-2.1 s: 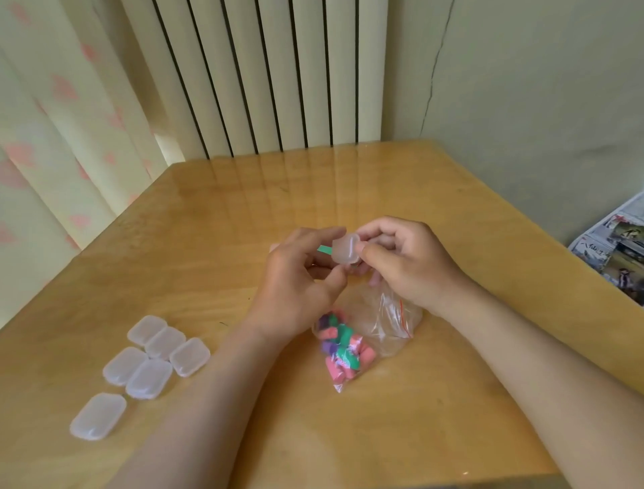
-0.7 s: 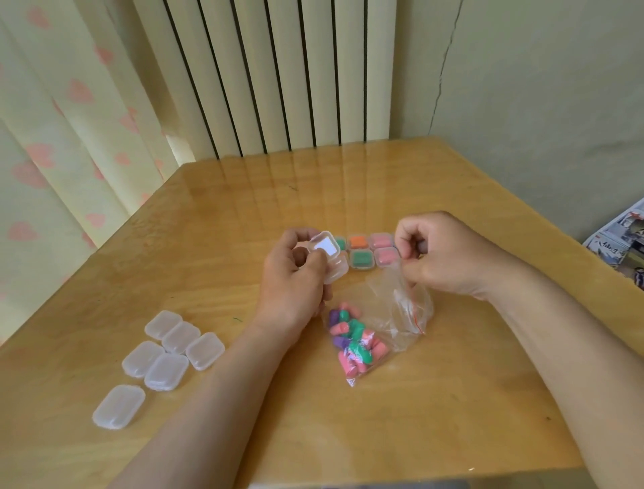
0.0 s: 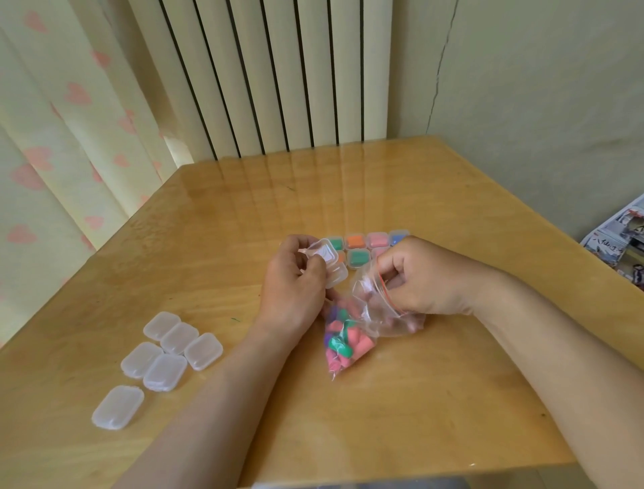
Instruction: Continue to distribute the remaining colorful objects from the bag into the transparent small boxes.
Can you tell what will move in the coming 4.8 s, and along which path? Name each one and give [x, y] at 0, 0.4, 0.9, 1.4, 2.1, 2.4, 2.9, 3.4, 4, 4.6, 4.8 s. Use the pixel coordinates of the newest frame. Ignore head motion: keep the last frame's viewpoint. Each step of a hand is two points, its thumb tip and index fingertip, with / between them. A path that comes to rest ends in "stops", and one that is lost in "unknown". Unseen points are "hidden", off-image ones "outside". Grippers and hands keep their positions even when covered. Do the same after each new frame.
clear zip bag of colorful earplugs: [364, 318] [362, 317] [369, 296] [377, 317] [375, 325] [375, 325] [375, 325] [377, 320] [370, 312] [366, 302] [365, 302]
small clear plastic box: [328, 263] [333, 266] [332, 264] [342, 271] [342, 265] [343, 264] [337, 267] [337, 268] [334, 266] stops
pink foam earplug: hidden hidden [382, 266] [369, 232] [346, 271] [349, 273] [344, 272] stops
left hand: [313, 258]/[323, 250] [317, 258]/[328, 246] [325, 261]/[336, 246] [336, 253]/[339, 250] [338, 261]/[346, 259] [344, 270]/[347, 260] [342, 272]/[339, 259] [345, 270]/[337, 260] [343, 265]/[333, 250] stops
right hand: [375, 300]/[363, 304] [366, 305]/[357, 304] [385, 269]/[382, 270] [367, 234]/[373, 227] [354, 269]/[345, 267] [357, 273]/[345, 271] [426, 263]/[414, 260] [400, 293]/[397, 280] [394, 294]/[383, 286] [377, 290]/[367, 293] [369, 294]/[375, 298]

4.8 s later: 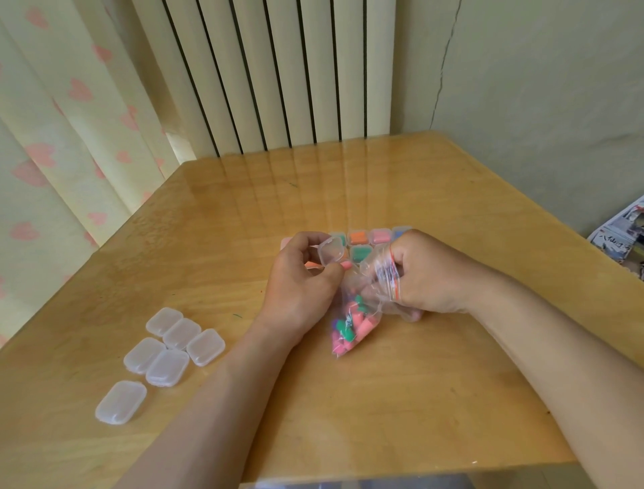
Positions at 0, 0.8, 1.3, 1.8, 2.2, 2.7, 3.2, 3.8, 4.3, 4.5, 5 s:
clear zip bag of colorful earplugs: [367, 298] [362, 299] [362, 302] [367, 283] [371, 283] [377, 293] [371, 313] stops
small clear plastic box: [336, 260] [329, 255] [328, 256] [324, 254] [315, 250] [331, 250] [343, 251] [343, 251] [344, 248] [350, 252] [353, 252]
pink foam earplug: [346, 264] [340, 259] [339, 260] [334, 258] [324, 252] [336, 253] [343, 256] [344, 256] [343, 249] [350, 251] [353, 248]
pink foam earplug: hidden hidden hidden [368, 271] [387, 248] [396, 207] [352, 263] [349, 264] [345, 254] [351, 255] [355, 254]
left hand: [344, 260]/[335, 241] [338, 253]/[327, 239] [340, 252]/[328, 239] [334, 253]/[324, 241] [319, 248]/[311, 238] [336, 250]/[328, 238] [344, 253]/[346, 245] [342, 255]/[346, 242] [351, 264]/[340, 232] [355, 262]/[351, 241] [353, 259]/[354, 246]
right hand: [371, 291]/[378, 294] [373, 286]/[376, 290] [363, 288]/[371, 296] [369, 275]/[367, 270] [397, 245]/[387, 247] [400, 207]/[383, 196] [362, 260]/[347, 258] [358, 262]/[345, 260] [363, 260]/[357, 230] [358, 262]/[345, 230] [359, 255]/[354, 246]

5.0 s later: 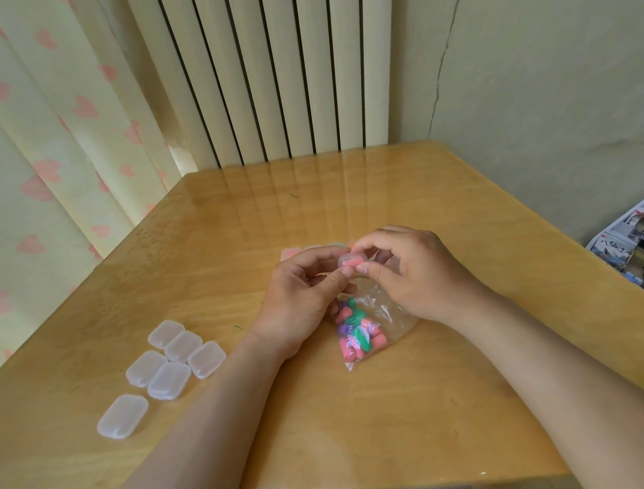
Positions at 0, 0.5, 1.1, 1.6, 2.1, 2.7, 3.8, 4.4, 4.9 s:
clear zip bag of colorful earplugs: [370, 323] [370, 323] [382, 308] [379, 313] stops
small clear plastic box: [352, 262] [353, 262] [403, 228] [411, 255] [409, 260] stops
small clear plastic box: [206, 360] [206, 360] [206, 360] [206, 360] [206, 360] [206, 360] hidden [370, 245] [363, 235]
pink foam earplug: [352, 259] [353, 259] [403, 226] [411, 253] [409, 258] hidden hidden hidden hidden
pink foam earplug: [354, 264] [354, 264] [403, 231] [411, 258] [409, 263] hidden hidden hidden hidden
left hand: [352, 269]/[353, 256] [353, 271]/[353, 259] [352, 274]/[356, 265] [356, 290]/[373, 302] [351, 287]/[368, 283] [323, 264]/[330, 258] [253, 329]/[260, 291] [387, 263]/[372, 226] [360, 236]/[359, 229]
right hand: [358, 265]/[353, 256] [356, 265]/[352, 261] [395, 223]/[405, 225] [401, 256]/[412, 253] [406, 264]/[413, 258] [405, 253]/[389, 251] [451, 264]/[434, 262] [374, 240]/[374, 231] [365, 234]/[363, 224]

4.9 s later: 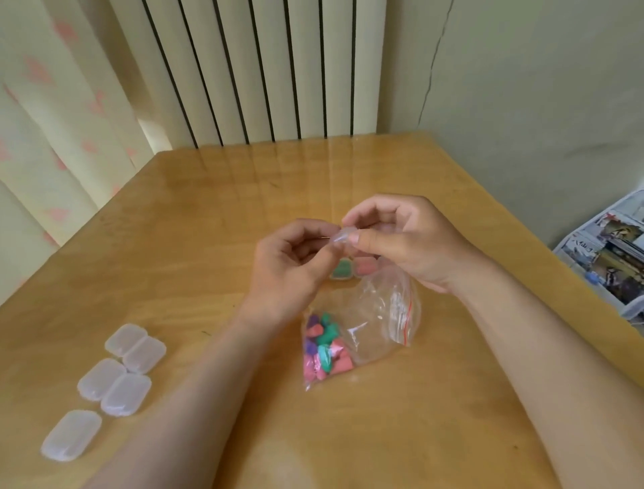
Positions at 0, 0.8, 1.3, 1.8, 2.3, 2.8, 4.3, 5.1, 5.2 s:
clear zip bag of colorful earplugs: [358, 328] [358, 328] [356, 327] [341, 318] [336, 330] [333, 331] [336, 353] stops
small clear plastic box: [344, 238] [317, 240] [323, 258] [320, 256] [321, 257] [318, 258] [326, 263] [337, 268] [337, 268]
green foam earplug: hidden hidden hidden hidden hidden hidden [388, 227] [338, 279] [337, 279]
left hand: [340, 242]/[340, 235] [306, 233]/[311, 215] [315, 259]/[317, 230] [309, 260]/[313, 231] [308, 260]/[311, 231] [310, 260]/[313, 232] [316, 262]/[317, 233] [323, 267]/[335, 237] [323, 267]/[335, 237]
right hand: [346, 241]/[344, 231] [369, 243]/[367, 222] [397, 298]/[401, 290] [351, 266]/[357, 316] [348, 327]/[348, 330] [348, 319]/[345, 324] [396, 238]/[394, 223] [349, 272]/[334, 268] [347, 273]/[334, 269]

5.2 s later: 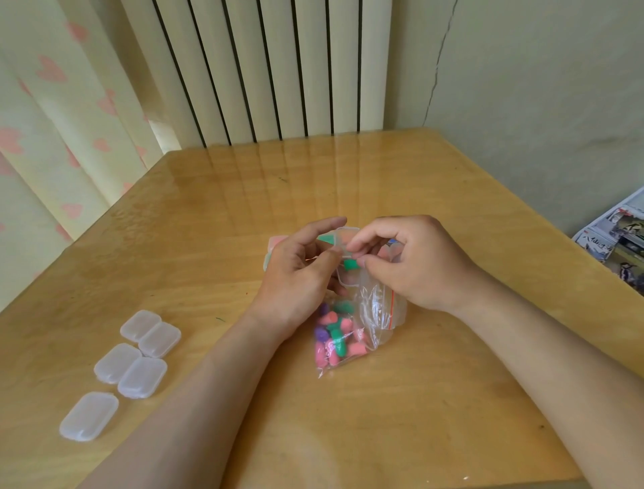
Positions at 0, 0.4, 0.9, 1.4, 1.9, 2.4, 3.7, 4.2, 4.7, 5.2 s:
small clear plastic box: [349, 256] [348, 254] [337, 254] [333, 251] [333, 253] [333, 254] [340, 250] [341, 245] [341, 243] [339, 234]
green foam earplug: [350, 263] [353, 263] [344, 261] [341, 258] [341, 260] [340, 260] [347, 254] [349, 248] [346, 244] [345, 239]
green foam earplug: [344, 307] [344, 307] [344, 307] [344, 307] [344, 307] [341, 302] [373, 238] [363, 251] [349, 257] [346, 244]
left hand: [336, 252]/[347, 222] [345, 260]/[348, 221] [337, 265]/[342, 225] [333, 261]/[337, 229] [332, 261]/[336, 229] [331, 261]/[333, 231] [338, 256]/[337, 243] [341, 245]/[338, 230] [342, 242]/[339, 227] [336, 240]/[338, 220]
right hand: [361, 258]/[347, 253] [358, 263]/[345, 251] [398, 261]/[381, 252] [366, 248]/[390, 290] [367, 297]/[378, 311] [363, 297]/[383, 304] [377, 236]/[365, 231] [368, 243]/[349, 241] [360, 250]/[347, 233] [358, 253]/[349, 208]

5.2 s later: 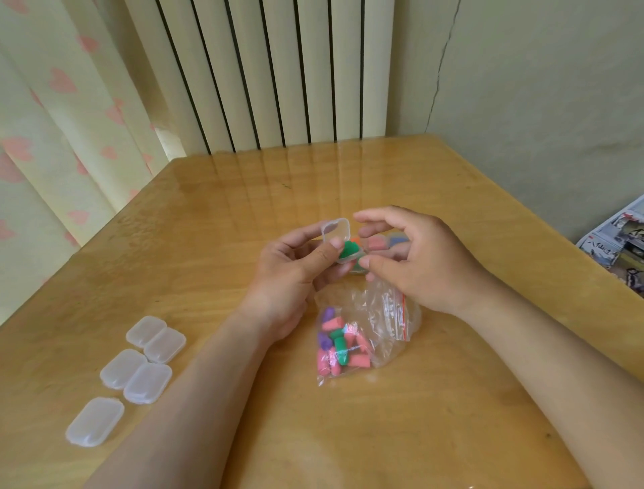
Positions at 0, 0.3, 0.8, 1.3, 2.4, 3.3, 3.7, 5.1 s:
small clear plastic box: [342, 241] [350, 247] [351, 252] [344, 254] [280, 288] [275, 290] [275, 290] hidden
small clear plastic box: [165, 346] [165, 346] [165, 346] [165, 346] [165, 346] hidden hidden [354, 252]
green foam earplug: [348, 246] [350, 245] [352, 249] [349, 251] [280, 286] [275, 288] [275, 288] hidden
green foam earplug: [349, 251] [352, 249] [354, 254] [351, 255] [280, 292] [274, 293] [274, 293] hidden
left hand: [340, 247]/[341, 227] [353, 264]/[354, 240] [348, 260]/[349, 248] [345, 255]/[340, 251] [274, 297]/[279, 283] [258, 299]/[263, 280] [172, 355]/[181, 313] [376, 263]/[366, 235]
right hand: [361, 259]/[353, 215] [363, 250]/[355, 238] [364, 252]/[361, 247] [358, 256]/[352, 247] [357, 267]/[341, 252] [360, 264]/[341, 255] [355, 271]/[336, 267] [364, 243]/[359, 249]

